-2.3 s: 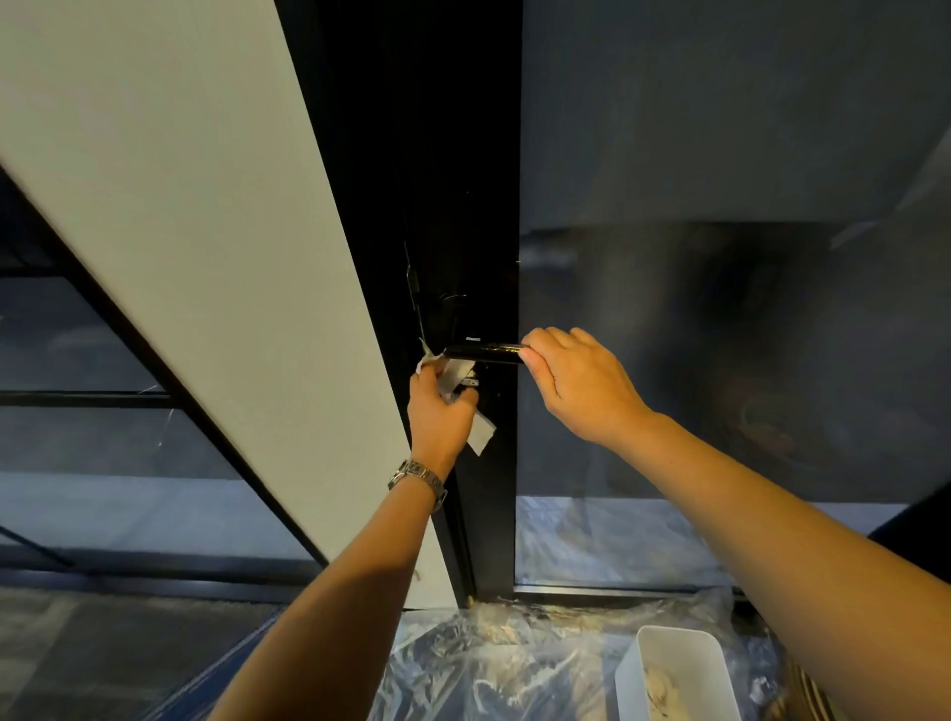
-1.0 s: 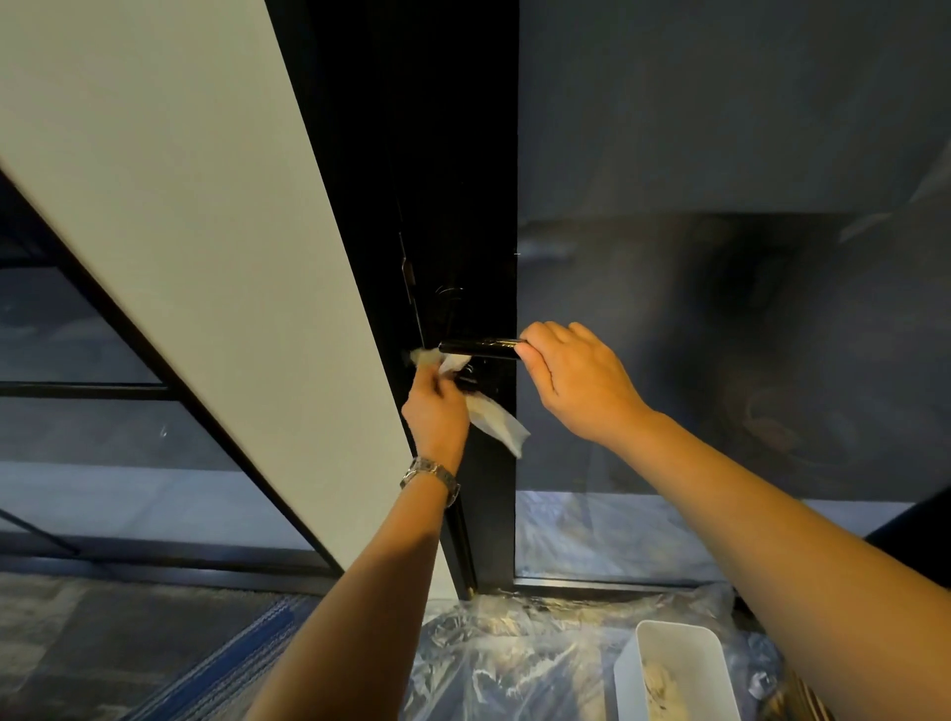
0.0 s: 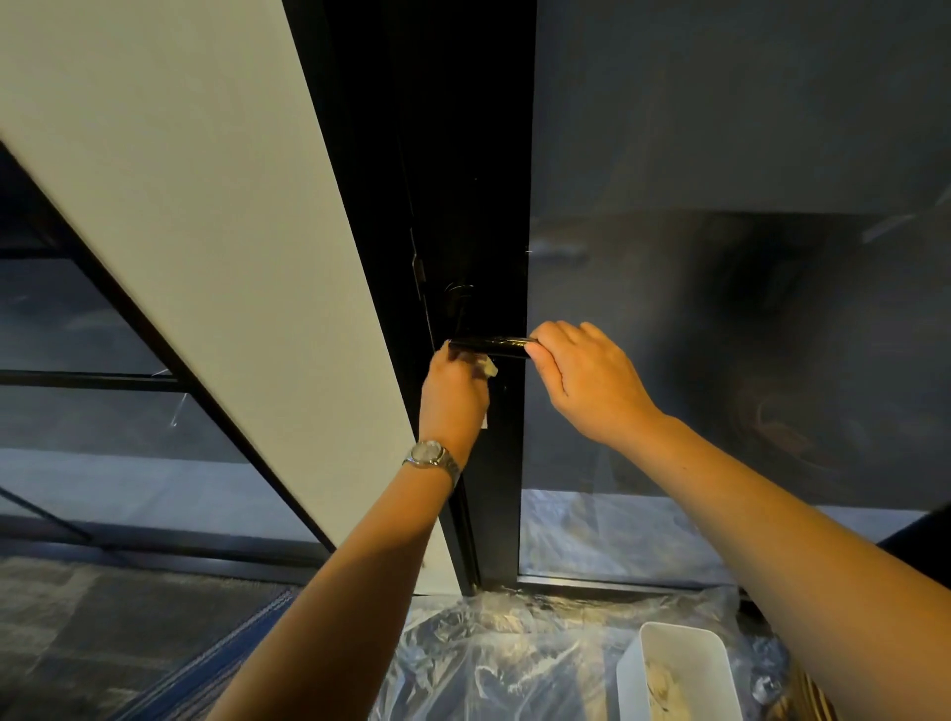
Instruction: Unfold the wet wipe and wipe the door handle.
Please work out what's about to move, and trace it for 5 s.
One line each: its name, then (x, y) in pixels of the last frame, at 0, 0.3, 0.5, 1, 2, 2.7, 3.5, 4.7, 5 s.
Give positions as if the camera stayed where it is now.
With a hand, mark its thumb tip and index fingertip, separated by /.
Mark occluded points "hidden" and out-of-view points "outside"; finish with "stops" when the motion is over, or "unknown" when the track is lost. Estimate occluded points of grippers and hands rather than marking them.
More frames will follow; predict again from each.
white wet wipe: (486, 370) (484, 372) (490, 375) (485, 368) (489, 371) (478, 395) hidden (475, 362) hidden
left hand: (476, 365)/(476, 362) (476, 367)/(476, 362) (491, 373)/(486, 370) (477, 375)/(482, 371) (479, 372)/(484, 372) (463, 381)/(471, 377) (492, 363)/(492, 351) (499, 380)/(494, 352) (487, 361)/(459, 353)

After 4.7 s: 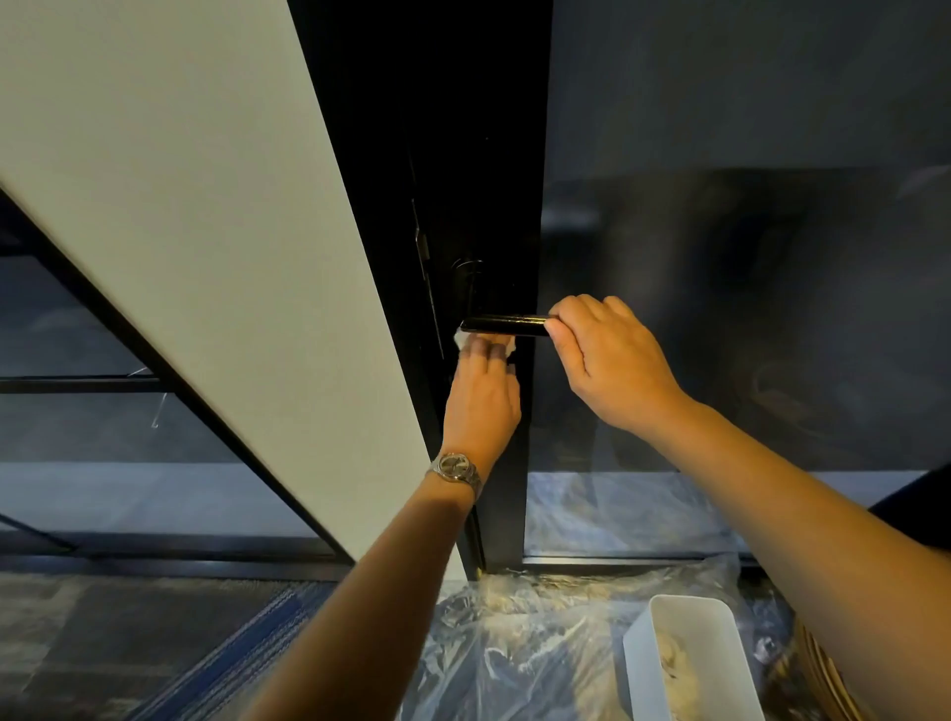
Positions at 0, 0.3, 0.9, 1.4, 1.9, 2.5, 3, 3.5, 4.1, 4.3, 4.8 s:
white wet wipe: (484, 343) hidden hidden hidden (474, 398) (456, 269) (454, 273) (464, 253) (456, 274) (454, 281) (448, 299)
left hand: (511, 361)/(504, 331) (497, 341)/(466, 334) (469, 328)/(465, 312) (480, 334)/(475, 322) (462, 381)/(462, 383) (453, 264)/(446, 258) (449, 268)/(457, 299) (458, 244)/(451, 239) (435, 257)/(441, 256) (457, 317)/(454, 311) (447, 294)/(444, 293)

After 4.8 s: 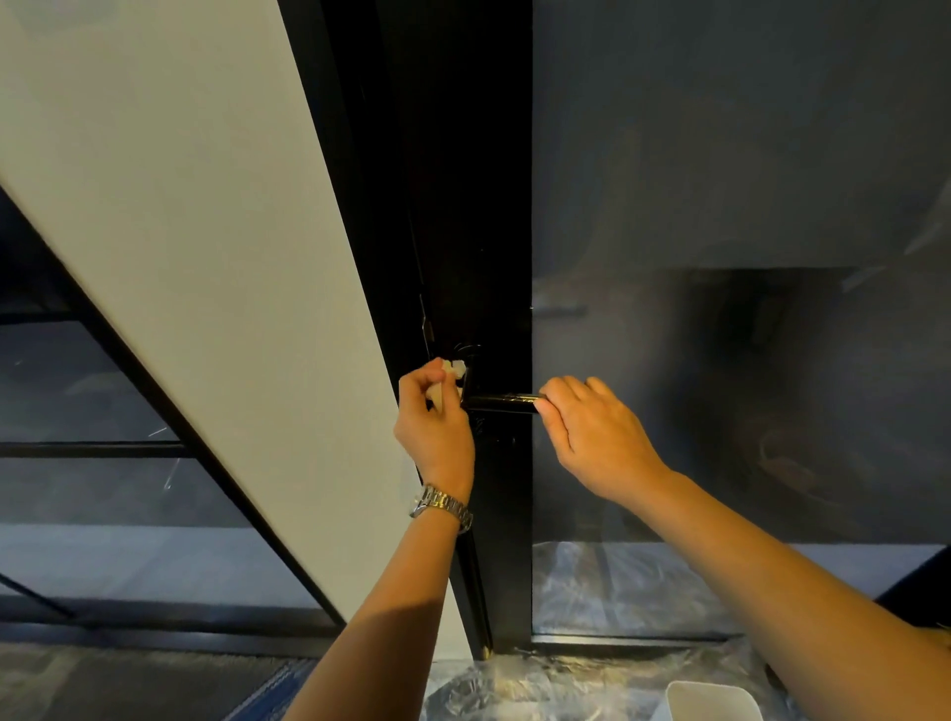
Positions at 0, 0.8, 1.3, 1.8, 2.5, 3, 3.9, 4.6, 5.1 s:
white wet wipe: (447, 379) (452, 376) (454, 354) (490, 421) (477, 417) (487, 458) (506, 436) (470, 445) (471, 428)
left hand: (447, 375)/(444, 374) (434, 357)/(446, 360) (445, 343)/(451, 342) (511, 456)/(522, 439) (507, 441)/(521, 418) (490, 446)/(460, 424) (497, 440)/(496, 435) (462, 434)/(459, 428) (474, 426)/(468, 414)

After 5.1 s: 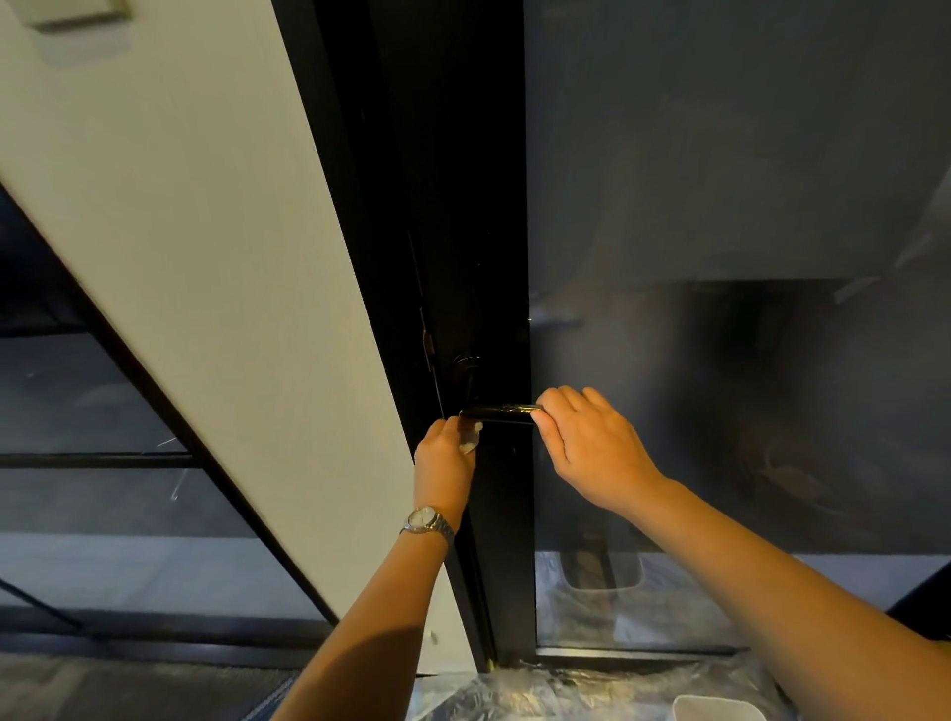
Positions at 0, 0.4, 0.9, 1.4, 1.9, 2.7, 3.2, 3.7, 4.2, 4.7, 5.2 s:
white wet wipe: (471, 439) (468, 434) (480, 428) (511, 437) (460, 447) (517, 456) (469, 440) (467, 444) (465, 426) (495, 432) (467, 458)
left hand: (474, 437)/(468, 425) (474, 428)/(469, 419) (468, 433)/(459, 410) (501, 429)/(508, 408) (460, 453)/(452, 432) (506, 451)/(508, 462) (467, 430)/(466, 427) (463, 433)/(480, 439) (459, 432)/(459, 420) (492, 434)/(484, 406) (504, 438)/(493, 445)

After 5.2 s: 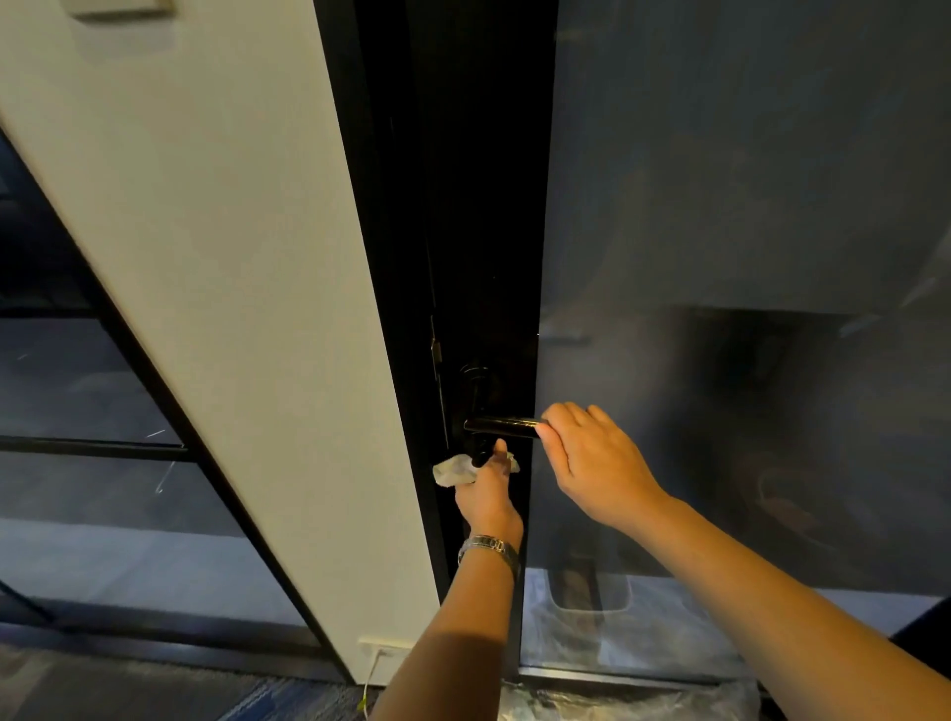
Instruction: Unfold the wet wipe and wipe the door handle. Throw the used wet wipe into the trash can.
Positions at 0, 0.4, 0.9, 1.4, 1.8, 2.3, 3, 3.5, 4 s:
white wet wipe: (467, 470) (506, 449) (513, 455) (490, 448) (502, 449) (494, 474) (515, 508) (658, 532) (855, 685)
left hand: (505, 452)/(493, 458) (515, 451)/(519, 438) (504, 456)/(503, 429) (459, 437)/(469, 414) (496, 448)/(493, 421) (472, 474)/(469, 468) (516, 498)/(514, 495) (681, 540)/(660, 519) (849, 662)/(828, 657)
right hand: (539, 424)/(540, 426) (540, 425)/(539, 424) (539, 426)/(538, 427) (538, 423)/(537, 423) (540, 424)/(541, 425) (540, 423)/(542, 427) (579, 424)/(596, 380) (655, 569)/(673, 564) outside

